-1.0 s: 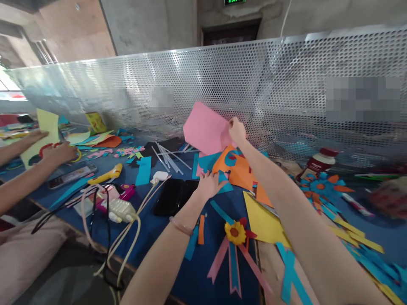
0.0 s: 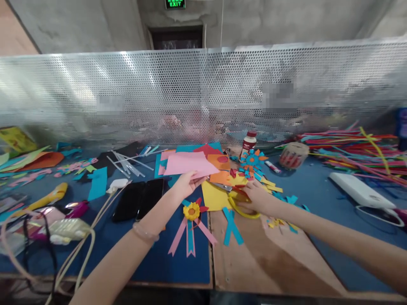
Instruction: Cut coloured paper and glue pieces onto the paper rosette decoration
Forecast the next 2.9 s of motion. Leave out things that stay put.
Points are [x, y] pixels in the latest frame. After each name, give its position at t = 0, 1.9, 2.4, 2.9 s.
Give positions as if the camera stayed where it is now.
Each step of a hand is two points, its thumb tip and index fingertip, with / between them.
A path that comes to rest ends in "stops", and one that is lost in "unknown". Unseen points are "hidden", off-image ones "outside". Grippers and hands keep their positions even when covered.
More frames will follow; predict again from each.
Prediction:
large pink paper sheet: [190, 164] [189, 169] [185, 158] [184, 159]
scissors with yellow and red handles: [233, 196] [238, 184] [241, 185] [237, 189]
left hand: [199, 172]/[200, 168] [196, 174]/[194, 169] [194, 169]/[193, 165] [192, 164]/[193, 162]
right hand: [237, 200]/[243, 196] [228, 189]/[225, 192] [227, 190]/[223, 187] [229, 195]/[228, 191]

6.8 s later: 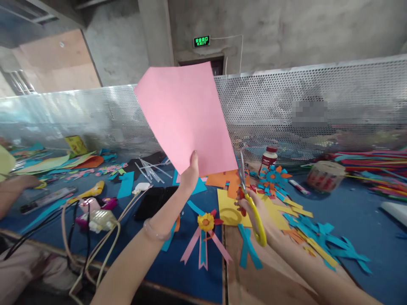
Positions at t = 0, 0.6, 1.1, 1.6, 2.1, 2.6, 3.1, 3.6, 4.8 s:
large pink paper sheet: [188, 117] [198, 119] [205, 111] [206, 105] [206, 103] [206, 103] [218, 105] [232, 108] [235, 109]
scissors with yellow and red handles: [247, 197] [244, 201] [244, 202] [243, 202] [242, 201] [243, 202] [275, 187] stops
left hand: [195, 150]/[191, 147] [198, 150]/[194, 145] [200, 152]/[194, 143] [203, 154]/[198, 146] [205, 155]/[202, 152] [205, 155]/[202, 152] unknown

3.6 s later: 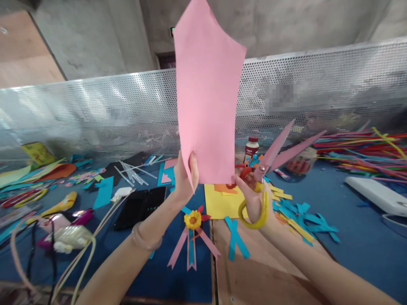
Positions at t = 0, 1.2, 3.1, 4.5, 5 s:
right hand: [236, 175]/[239, 174] [236, 175]/[240, 177] [234, 179]/[241, 183] [233, 180]/[238, 181] [234, 180]/[238, 179]

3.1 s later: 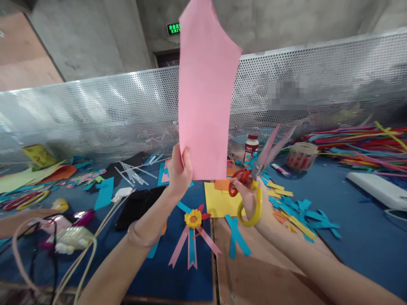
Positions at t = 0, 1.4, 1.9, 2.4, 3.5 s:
large pink paper sheet: [206, 93] hidden hidden hidden [198, 92]
scissors with yellow and red handles: [254, 176] [254, 179] [254, 179] [256, 178] [247, 180]
right hand: [234, 177]/[240, 181] [233, 178]/[237, 178] [234, 177]/[237, 177] [234, 177]/[239, 177] [224, 182]/[231, 182]

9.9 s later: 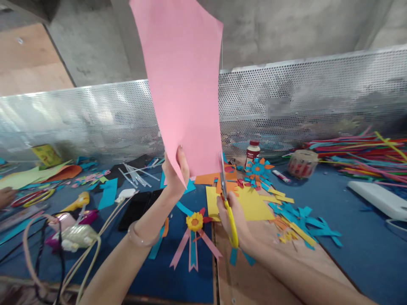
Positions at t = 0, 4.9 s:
large pink paper sheet: [185, 88] [210, 96]
left hand: [182, 150]/[175, 142] [190, 156]/[188, 148]

